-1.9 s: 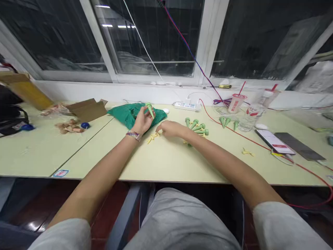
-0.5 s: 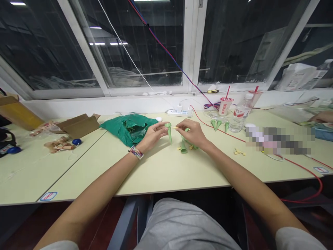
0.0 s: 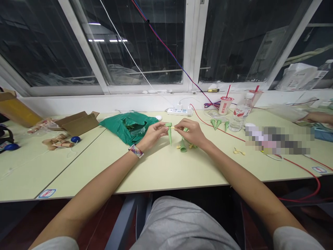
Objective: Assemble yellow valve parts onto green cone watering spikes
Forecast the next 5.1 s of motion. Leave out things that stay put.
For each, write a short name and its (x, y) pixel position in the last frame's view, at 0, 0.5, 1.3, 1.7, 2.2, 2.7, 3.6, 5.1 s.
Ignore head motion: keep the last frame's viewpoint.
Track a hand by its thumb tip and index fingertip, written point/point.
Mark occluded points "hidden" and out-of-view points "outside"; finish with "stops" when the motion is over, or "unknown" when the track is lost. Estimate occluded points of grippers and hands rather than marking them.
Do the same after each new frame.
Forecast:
right hand: (175, 128)/(174, 130) (174, 129)/(175, 129) (173, 130)/(176, 131) (174, 130)/(176, 129) (177, 128)/(179, 125) (175, 129)/(176, 128) (177, 126)/(178, 133) (175, 126)/(179, 133)

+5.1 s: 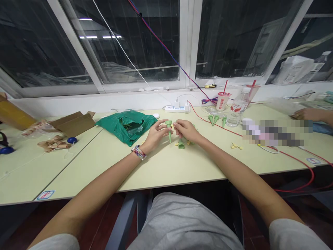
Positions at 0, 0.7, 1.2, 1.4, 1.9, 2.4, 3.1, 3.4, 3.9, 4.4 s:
green cone spike: (169, 128) (167, 125) (168, 125) (167, 125) (167, 126) (167, 126) (172, 130) (173, 135) (171, 134) (168, 142)
small yellow valve part: (172, 127) (171, 126) (173, 127) (171, 127) (172, 127) (172, 128) (170, 126) (168, 128) (166, 131) (164, 137)
left hand: (172, 129)/(169, 122) (174, 128)/(167, 130) (176, 130)/(168, 130) (175, 129)/(168, 130) (174, 129)/(169, 130) (175, 130)/(170, 132) (168, 125)/(171, 127) (175, 132)/(173, 129) (172, 136)/(169, 132) (169, 139)/(169, 140)
right hand: (172, 123)/(176, 130) (171, 122)/(176, 131) (170, 121)/(176, 131) (172, 123)/(176, 131) (170, 123)/(177, 131) (170, 123)/(177, 131) (173, 126)/(177, 130) (171, 130)/(174, 133) (178, 119)/(177, 124) (198, 111)/(196, 118)

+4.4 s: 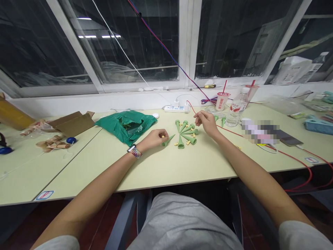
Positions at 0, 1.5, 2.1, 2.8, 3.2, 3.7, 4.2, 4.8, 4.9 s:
green cone spike: (167, 142) (175, 140) stops
green cone spike: (211, 119) (211, 119) (211, 119) (210, 118) (210, 118) (212, 118) (209, 114) (165, 124) (158, 121)
small yellow valve part: (163, 137) (169, 139) (170, 140) (169, 140) hidden hidden hidden hidden hidden
left hand: (169, 138)/(168, 140) (172, 144)/(174, 138) (174, 144)/(174, 139) (174, 144)/(175, 139) (174, 142)/(175, 139) (172, 133)/(173, 134) (172, 132)/(172, 133) (163, 122)/(163, 121) (157, 118)/(157, 117)
right hand: (197, 111)/(195, 118) (193, 115)/(193, 121) (193, 116)/(192, 123) (198, 117)/(196, 122) (211, 120)/(210, 118) (213, 121)/(213, 120) (211, 120)/(211, 120) (171, 131)/(174, 134) (169, 133)/(171, 135)

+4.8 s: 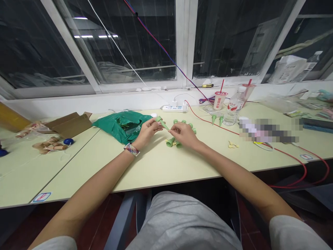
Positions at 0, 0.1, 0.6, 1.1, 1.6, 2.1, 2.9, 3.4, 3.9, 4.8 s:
green cone spike: (162, 124) (156, 121) (138, 120) (140, 120) (140, 120) (143, 120) (165, 118) (164, 120) stops
small yellow valve part: hidden hidden (142, 143) (144, 144) (145, 144) (154, 133) (168, 115) stops
left hand: (161, 122)/(161, 121) (155, 118)/(155, 117) (138, 117)/(136, 117) (140, 117)/(137, 117) (140, 117)/(137, 117) (143, 116)/(140, 117) (166, 117)/(167, 113) stops
right hand: (169, 131)/(172, 134) (167, 132)/(169, 135) (148, 143)/(145, 144) (146, 142)/(144, 142) (150, 142)/(148, 144) (150, 140)/(148, 141) (171, 117)/(169, 116) (170, 118)/(168, 119) (168, 119)/(168, 119) (171, 118)/(172, 119)

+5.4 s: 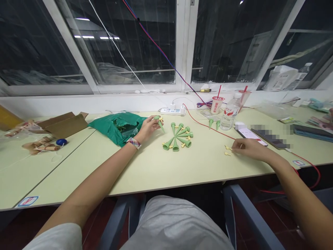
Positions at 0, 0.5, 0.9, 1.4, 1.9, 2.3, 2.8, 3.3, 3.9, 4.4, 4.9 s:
green cone spike: (160, 124) (160, 124) (163, 126) (166, 128) (167, 128) (167, 129) (167, 129) (168, 129) (168, 129) (168, 127) (163, 125)
small yellow valve part: (161, 121) (163, 121) (166, 125) (168, 126) (169, 129) (169, 129) (170, 130) (170, 129) (171, 128) (171, 126) (161, 121)
small yellow valve part: (228, 148) (205, 127) (171, 124) (171, 125) (172, 126) (172, 126) (171, 127) hidden hidden hidden hidden
left hand: (160, 120)/(160, 117) (163, 121)/(162, 119) (167, 125)/(166, 121) (169, 126)/(168, 123) (171, 127)/(169, 123) (172, 128)/(170, 124) (171, 127)/(170, 124) (172, 128)/(170, 124) (173, 128)/(170, 123) (172, 126)/(170, 122) (160, 124)/(158, 121)
right hand: (233, 150)/(234, 151) (204, 129)/(206, 128) (171, 124)/(169, 124) (170, 127)/(171, 125) (172, 125)/(173, 130) (172, 125)/(175, 131) (173, 127)/(176, 131) (172, 125)/(176, 131) (171, 124)/(175, 130) (172, 124)/(175, 129) (176, 121)/(176, 124)

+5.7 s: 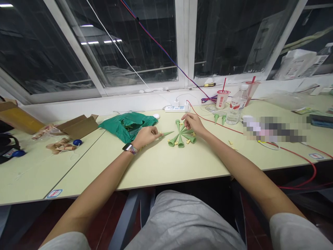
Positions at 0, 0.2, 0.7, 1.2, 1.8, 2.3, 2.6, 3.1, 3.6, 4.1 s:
green cone spike: (216, 118) (216, 118) (216, 118) (216, 118) (216, 118) (216, 118) (213, 116) (207, 113) (202, 110) (146, 124)
left hand: (162, 134)/(157, 136) (164, 134)/(161, 132) (166, 137)/(167, 135) (166, 136)/(169, 135) (167, 136)/(170, 135) (167, 134)/(169, 131) (164, 130)/(166, 128) (163, 128)/(164, 127) (160, 124)/(162, 124) (144, 112)/(148, 115)
right hand: (183, 116)/(183, 120) (183, 116)/(183, 120) (182, 116)/(182, 122) (182, 117)/(182, 123) (182, 117)/(182, 123) (191, 116)/(190, 119) (210, 118)/(211, 116) (214, 120)/(215, 116) (205, 114)/(206, 107) (151, 133)/(150, 129)

